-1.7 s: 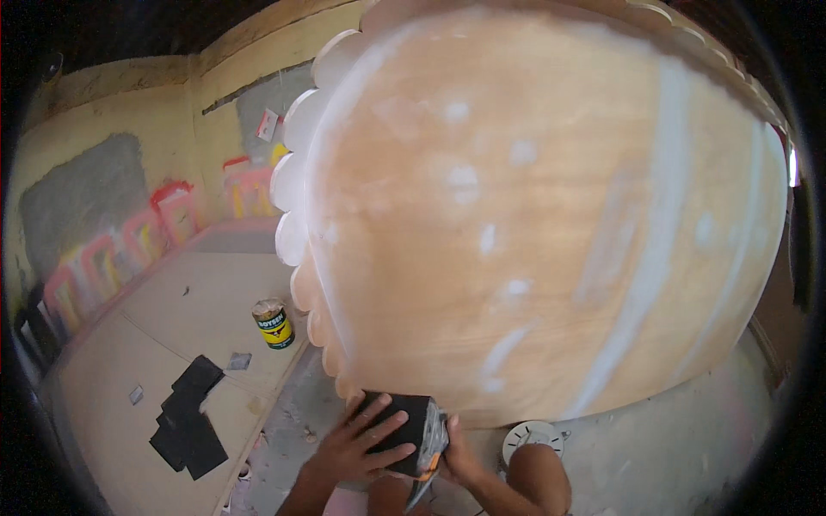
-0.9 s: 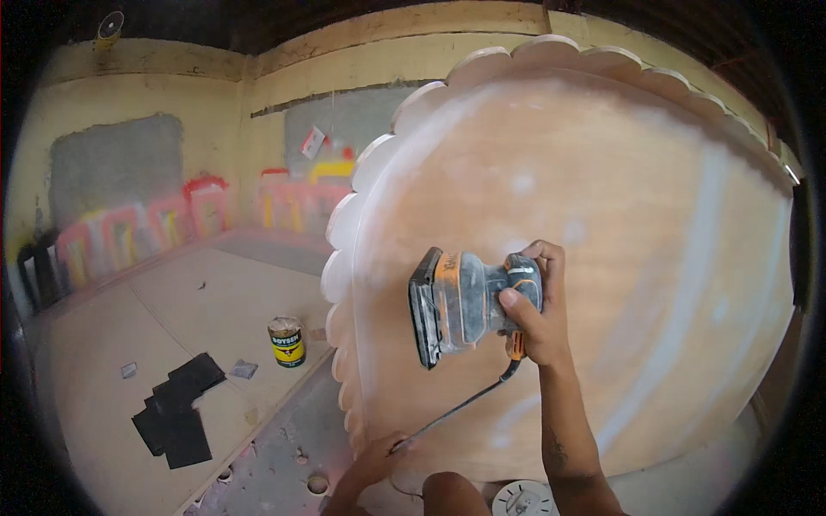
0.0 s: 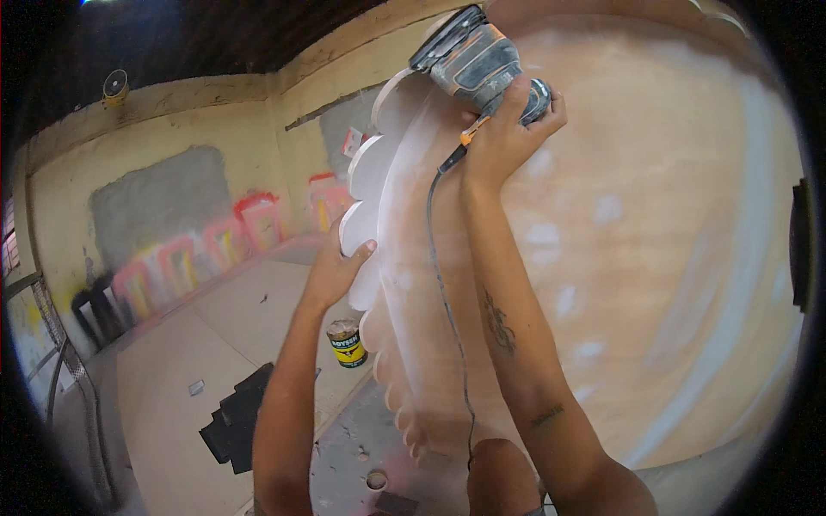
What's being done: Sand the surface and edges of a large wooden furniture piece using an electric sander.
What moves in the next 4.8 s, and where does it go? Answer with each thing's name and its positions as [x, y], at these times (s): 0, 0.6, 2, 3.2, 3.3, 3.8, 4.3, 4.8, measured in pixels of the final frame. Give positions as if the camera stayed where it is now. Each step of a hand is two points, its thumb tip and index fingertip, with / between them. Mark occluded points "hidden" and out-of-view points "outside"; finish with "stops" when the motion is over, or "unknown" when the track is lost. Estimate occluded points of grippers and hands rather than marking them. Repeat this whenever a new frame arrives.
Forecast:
gray and orange electric sander: [478, 64] [436, 110] [475, 58] [437, 97] [428, 112] [458, 68] [454, 70] [445, 72]
left hand: [369, 241]/[352, 213] [362, 247]/[362, 246] stops
right hand: [520, 79]/[540, 85] [487, 120]/[499, 109] [518, 78]/[533, 78] [471, 109]/[500, 103] [458, 119]/[489, 111] [491, 83]/[519, 81] [486, 85]/[514, 82] [478, 88]/[515, 83]

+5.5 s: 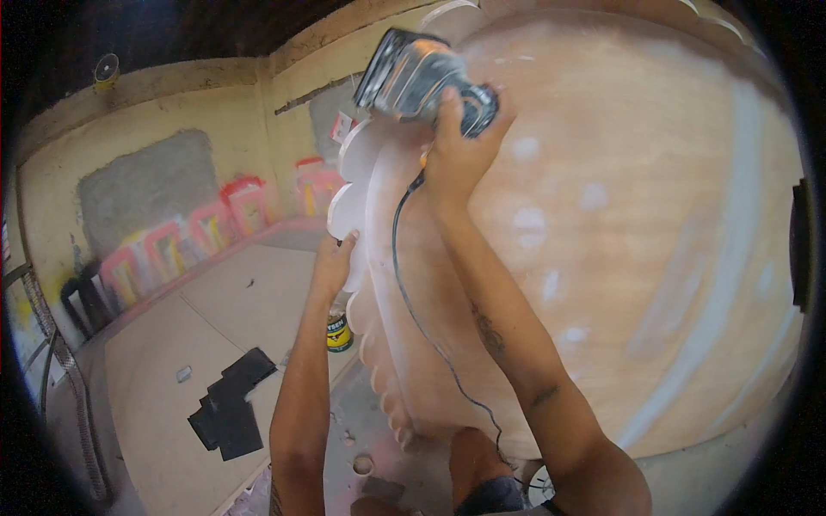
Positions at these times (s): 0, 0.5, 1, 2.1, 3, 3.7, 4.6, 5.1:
gray and orange electric sander: [419, 84] [471, 43] [432, 79] [504, 47] [502, 41] [407, 111] [447, 72] [436, 74]
right hand: [454, 93]/[490, 85] [504, 55]/[521, 58] [468, 88]/[489, 85] [547, 56]/[553, 55] [545, 59]/[555, 60] [445, 119]/[471, 108] [484, 81]/[505, 79] [472, 87]/[494, 84]

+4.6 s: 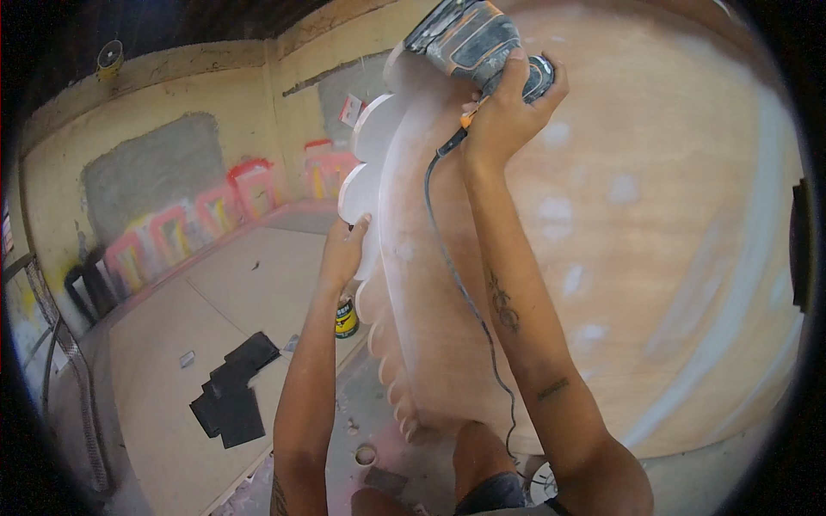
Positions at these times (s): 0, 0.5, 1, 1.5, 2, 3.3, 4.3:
gray and orange electric sander: [474, 45] [461, 47] [464, 51] [444, 62] [451, 57] [396, 131] [462, 42]
right hand: [515, 56]/[535, 58] [502, 62]/[524, 62] [505, 61]/[530, 60] [489, 69]/[509, 68] [498, 65]/[519, 66] [429, 139]/[459, 129] [518, 52]/[540, 54]

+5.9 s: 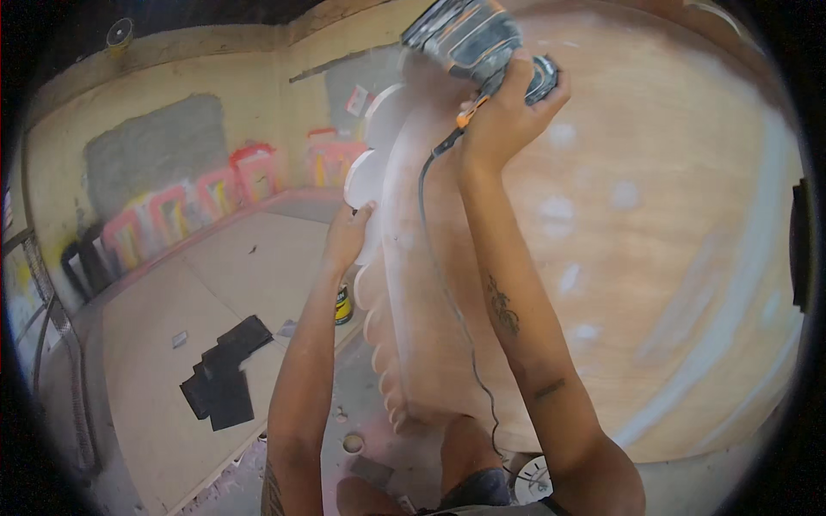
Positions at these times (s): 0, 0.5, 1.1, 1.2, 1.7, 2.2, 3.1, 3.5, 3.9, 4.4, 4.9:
gray and orange electric sander: [474, 41] [436, 78] [520, 31] [511, 28] [428, 101] [488, 40] [553, 23] [513, 27] [506, 27] [482, 30] [491, 23]
right hand: [518, 59]/[537, 61] [482, 93]/[512, 88] [560, 48]/[576, 54] [557, 49]/[572, 55] [463, 109]/[486, 105] [531, 56]/[544, 59] [589, 44]/[601, 51] [556, 49]/[575, 55] [543, 47]/[564, 53] [526, 49]/[555, 51] [533, 43]/[562, 47]

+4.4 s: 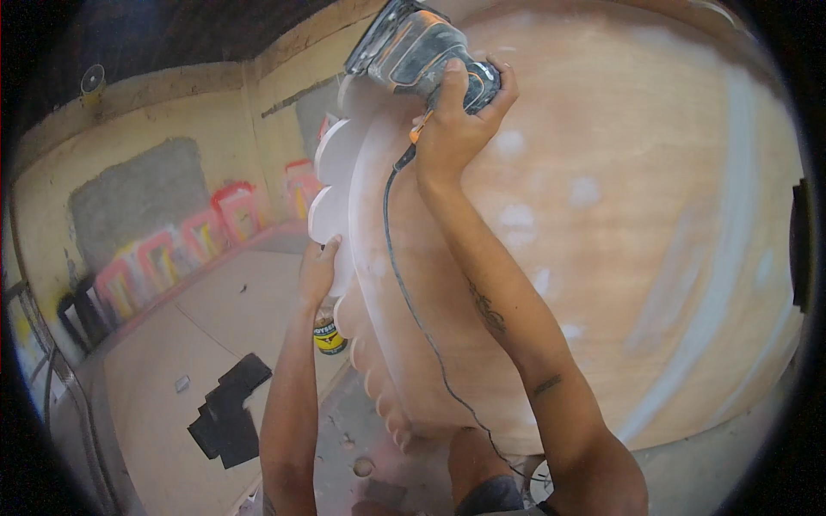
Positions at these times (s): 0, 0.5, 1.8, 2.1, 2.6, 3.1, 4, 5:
gray and orange electric sander: [418, 54] [426, 46] [445, 47] [427, 65] [397, 97] [384, 108] [403, 110] [521, 18]
left hand: [337, 238]/[335, 231] [338, 236]/[334, 228] [346, 235]/[343, 227] [342, 240]/[338, 226] [346, 240]/[341, 222] [345, 242]/[341, 221] [359, 230]/[352, 219] [354, 235]/[348, 210]
right hand: [462, 66]/[494, 61] [468, 58]/[501, 55] [494, 62]/[514, 64] unknown

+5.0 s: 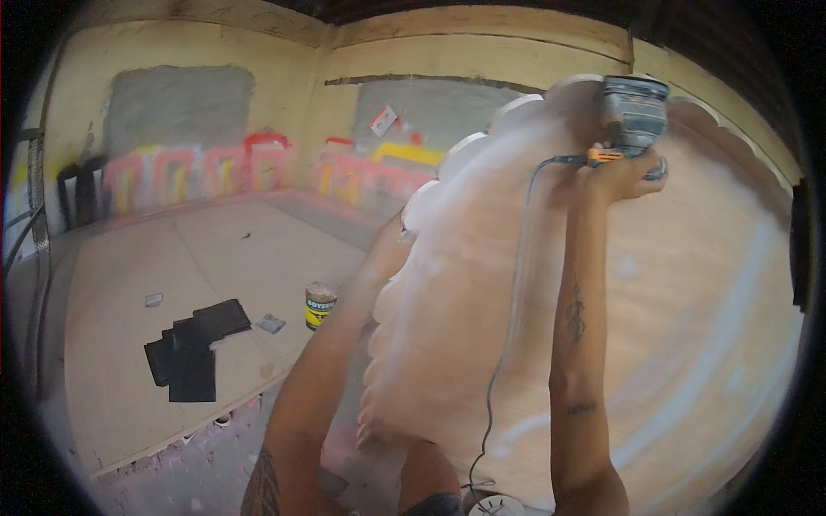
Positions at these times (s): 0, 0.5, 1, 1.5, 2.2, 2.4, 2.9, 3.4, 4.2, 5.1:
gray and orange electric sander: [634, 120] [494, 160] [506, 152] [648, 125] [630, 116] [637, 118] [656, 123] [666, 130] [663, 128] [692, 131]
left hand: [418, 230]/[418, 206] [410, 237]/[417, 206] [406, 225]/[405, 205] [474, 140]/[467, 131] [458, 150]/[461, 129] [461, 150]/[463, 129] [469, 149]/[471, 127] stops
right hand: [650, 149]/[656, 157] [528, 178]/[543, 175] [542, 170]/[551, 167] [670, 158]/[669, 160] [651, 148]/[652, 157] [660, 152]/[657, 159] [670, 156]/[672, 165] [678, 165]/[680, 171] [679, 164]/[680, 167] [710, 171]/[708, 182]

